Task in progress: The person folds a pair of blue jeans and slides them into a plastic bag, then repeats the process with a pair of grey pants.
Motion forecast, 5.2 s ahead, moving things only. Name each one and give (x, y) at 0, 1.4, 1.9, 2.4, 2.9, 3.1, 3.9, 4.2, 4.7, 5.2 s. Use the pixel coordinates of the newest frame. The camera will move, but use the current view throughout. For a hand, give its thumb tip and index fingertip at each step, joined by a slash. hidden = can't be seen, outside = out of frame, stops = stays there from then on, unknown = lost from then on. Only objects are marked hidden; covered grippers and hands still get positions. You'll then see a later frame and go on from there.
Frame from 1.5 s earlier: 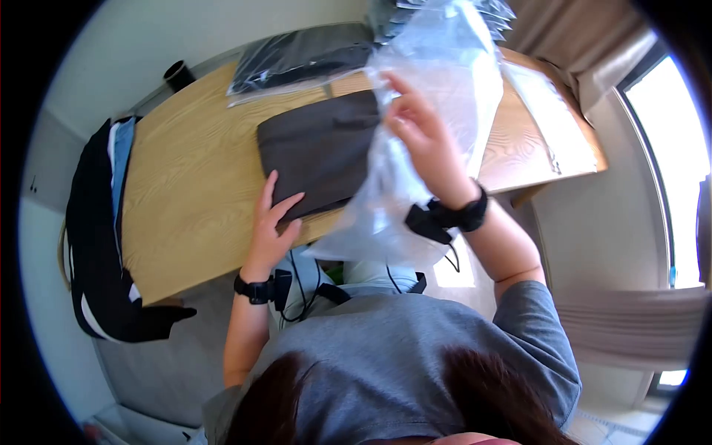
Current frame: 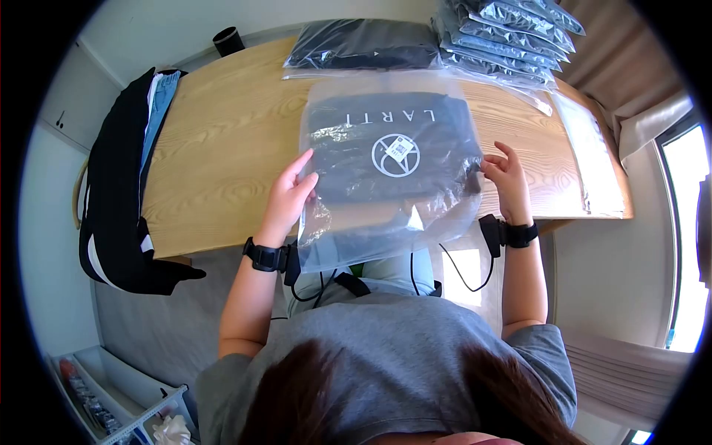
folded dark grey pants: (389, 147) (388, 143) (396, 151) (441, 167) (334, 175) (330, 181) (376, 156) (373, 159) (372, 178) (427, 159)
clear plastic bag with LARTI logo: (389, 172) (236, 156) (239, 161) (239, 161) (239, 161) (239, 161) (239, 161) (239, 161) (220, 177) (222, 173)
left hand: (316, 175)/(314, 148) (182, 190)/(173, 177) (191, 213)/(196, 200) (386, 166)/(372, 156) (266, 201)/(255, 183) (263, 204)/(259, 195) (418, 241)/(421, 172) (405, 233)/(417, 183) (229, 247)/(227, 237) (214, 249)/(213, 238)
right hand: (483, 158)/(493, 140) (455, 122)/(478, 115) (466, 148)/(460, 149) (510, 183)/(499, 179) (415, 169)/(410, 151) (407, 166)/(418, 141) (437, 157)/(405, 166) (406, 170)/(394, 171) (403, 179)/(400, 169) (466, 181)/(457, 169)

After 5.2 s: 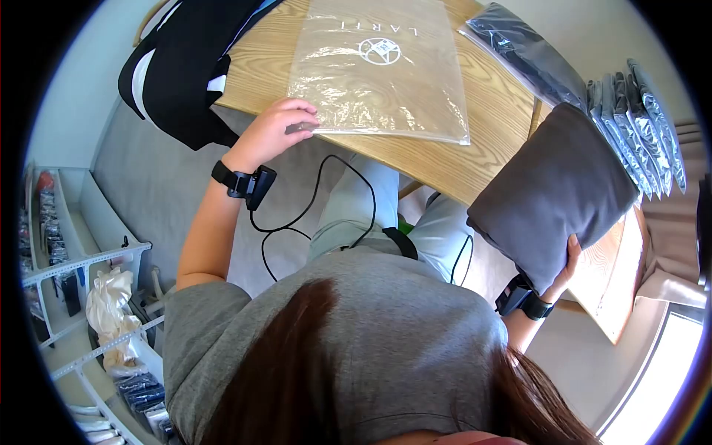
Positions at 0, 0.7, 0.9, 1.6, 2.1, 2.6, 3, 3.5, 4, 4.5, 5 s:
folded dark grey pants: (553, 195) (539, 190) (537, 189) (438, 169) (468, 148) (474, 141) (443, 77) (465, 72) (467, 64) (441, 79) (398, 68)
clear plastic bag with LARTI logo: (378, 67) (378, 65) (383, 65) (402, 45) (415, 41) (425, 33) (416, 36) outside (476, 10) (403, 39) (377, 28)
left hand: (307, 131)/(316, 120) (304, 119)/(314, 114) (309, 122)/(326, 115) (355, 101)/(406, 55) (383, 111)/(435, 64) (435, 118)/(487, 78) (463, 133)/(517, 110) (417, 89)/(472, 74) (352, 141)/(373, 134) outside (319, 2)/outside
right hand: (572, 234)/(562, 217) (559, 229)/(554, 215) (556, 228)/(551, 212) (462, 211)/(469, 191) (488, 168)/(493, 150) (491, 147)/(493, 124) (472, 104)/(470, 79) (503, 105)/(502, 88) (513, 106)/(502, 85) (460, 124)/(475, 92) (417, 60)/(430, 49)

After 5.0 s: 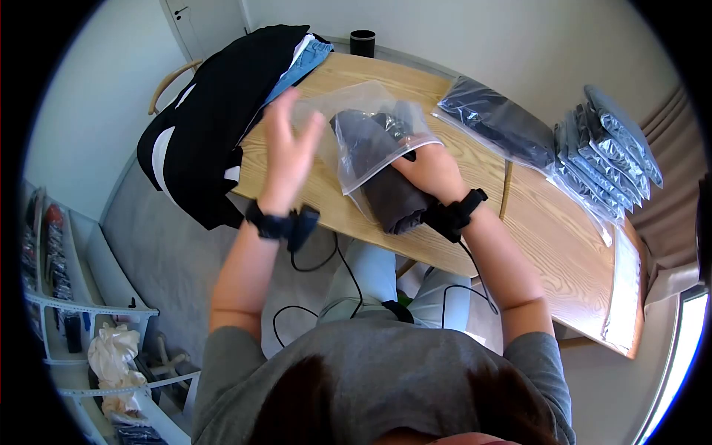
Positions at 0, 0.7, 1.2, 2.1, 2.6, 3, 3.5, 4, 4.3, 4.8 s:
folded dark grey pants: (380, 165) (375, 164) (365, 169) (349, 171) (347, 167) (347, 162) (347, 159) (352, 124) (377, 156) (427, 94)
clear plastic bag with LARTI logo: (362, 131) (354, 142) (339, 151) (339, 154) (349, 152) (347, 147) (347, 145) (352, 104) (391, 91) (455, 69)
left hand: (316, 115)/(290, 94) (334, 211)/(345, 194) (328, 238)/(340, 222) (387, 238)/(382, 202) (397, 196)/(386, 160) (385, 216)/(382, 185) (293, 223)/(282, 195) (238, 81)/(251, 69) outside outside
right hand: (394, 157)/(404, 144) (374, 211)/(369, 181) (346, 223)/(322, 209) (418, 159)/(418, 155) (433, 188)/(434, 191) (426, 191)/(432, 182) (424, 182)/(426, 182) (458, 70)/(470, 91) (576, 1)/(586, 33) (599, 101)/(600, 122)

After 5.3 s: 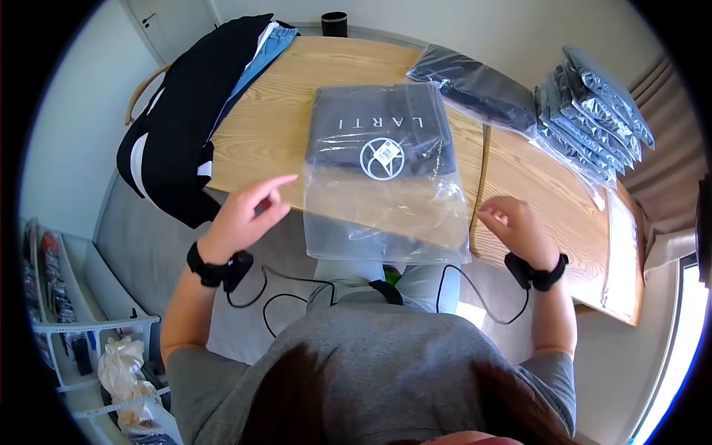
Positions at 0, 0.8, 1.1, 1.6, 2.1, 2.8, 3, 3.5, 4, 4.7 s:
clear plastic bag with LARTI logo: (384, 172) (380, 180) (382, 187) (407, 160) (411, 158) (408, 177) stops
left hand: (285, 209)/(293, 178) (343, 248)/(373, 226) (349, 233)/(357, 220) (433, 230)/(454, 200) (455, 242)/(486, 215) (308, 152)/(314, 146) (311, 145)/(329, 148) (323, 135)/(345, 140) (353, 188)/(360, 199) (320, 127)/(360, 131)
right hand: (484, 216)/(485, 213) (430, 201)/(426, 192) (412, 275)/(399, 266) (393, 137)/(401, 112) (405, 115)/(406, 100) (350, 182)/(352, 144) (344, 191)/(351, 141) (343, 182)/(355, 135) (354, 164)/(355, 146) (374, 134)/(369, 134)

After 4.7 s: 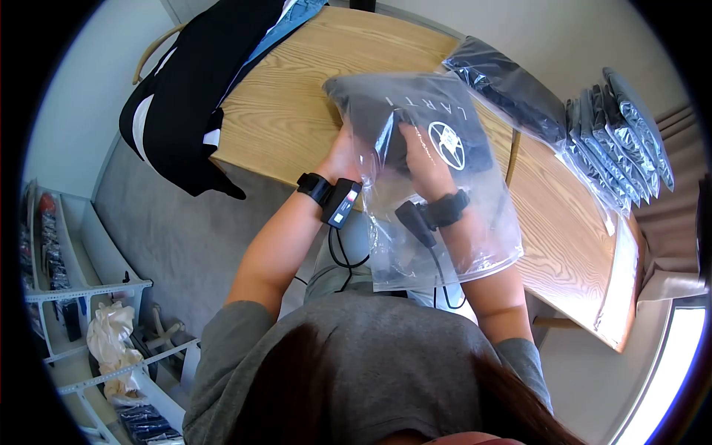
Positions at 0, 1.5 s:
folded dark grey pants: (412, 122) (436, 130)
left hand: (347, 107)/(389, 117) (402, 157)/(398, 133)
right hand: (406, 124)/(399, 122) (470, 169)/(474, 161)

